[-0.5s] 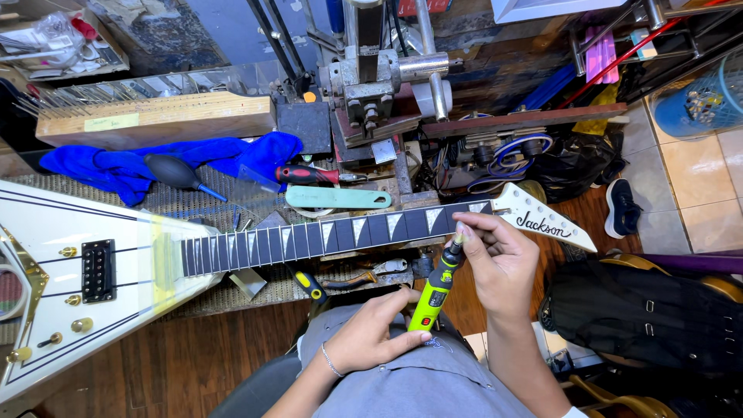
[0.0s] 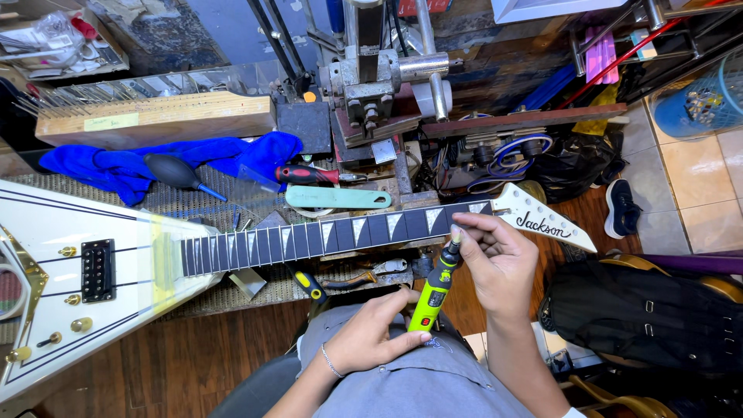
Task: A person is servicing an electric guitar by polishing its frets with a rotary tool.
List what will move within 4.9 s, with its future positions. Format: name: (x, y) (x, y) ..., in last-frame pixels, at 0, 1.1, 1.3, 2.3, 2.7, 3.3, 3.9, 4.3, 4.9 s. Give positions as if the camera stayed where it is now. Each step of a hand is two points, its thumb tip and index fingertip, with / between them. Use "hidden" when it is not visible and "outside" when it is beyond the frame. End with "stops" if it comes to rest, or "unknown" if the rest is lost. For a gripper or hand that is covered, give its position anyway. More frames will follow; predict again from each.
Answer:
lime green rotary tool: (435, 290) (437, 288) (436, 289) (436, 287) (436, 286) (436, 287) (432, 289) (384, 273) (296, 244)
left hand: (429, 336)/(429, 308) (429, 335)/(429, 307) (429, 335)/(429, 308) (429, 334)/(429, 307) (429, 333)/(428, 306) (428, 333)/(428, 307) (426, 332)/(426, 306) (404, 313)/(407, 279) (348, 286)/(352, 254)
right hand: (454, 232)/(456, 218) (454, 232)/(458, 217) (453, 234)/(458, 216) (453, 232)/(459, 214) (457, 232)/(461, 215) (457, 234)/(462, 216) (458, 232)/(460, 216) (388, 274)/(387, 246) (308, 250)/(312, 216)

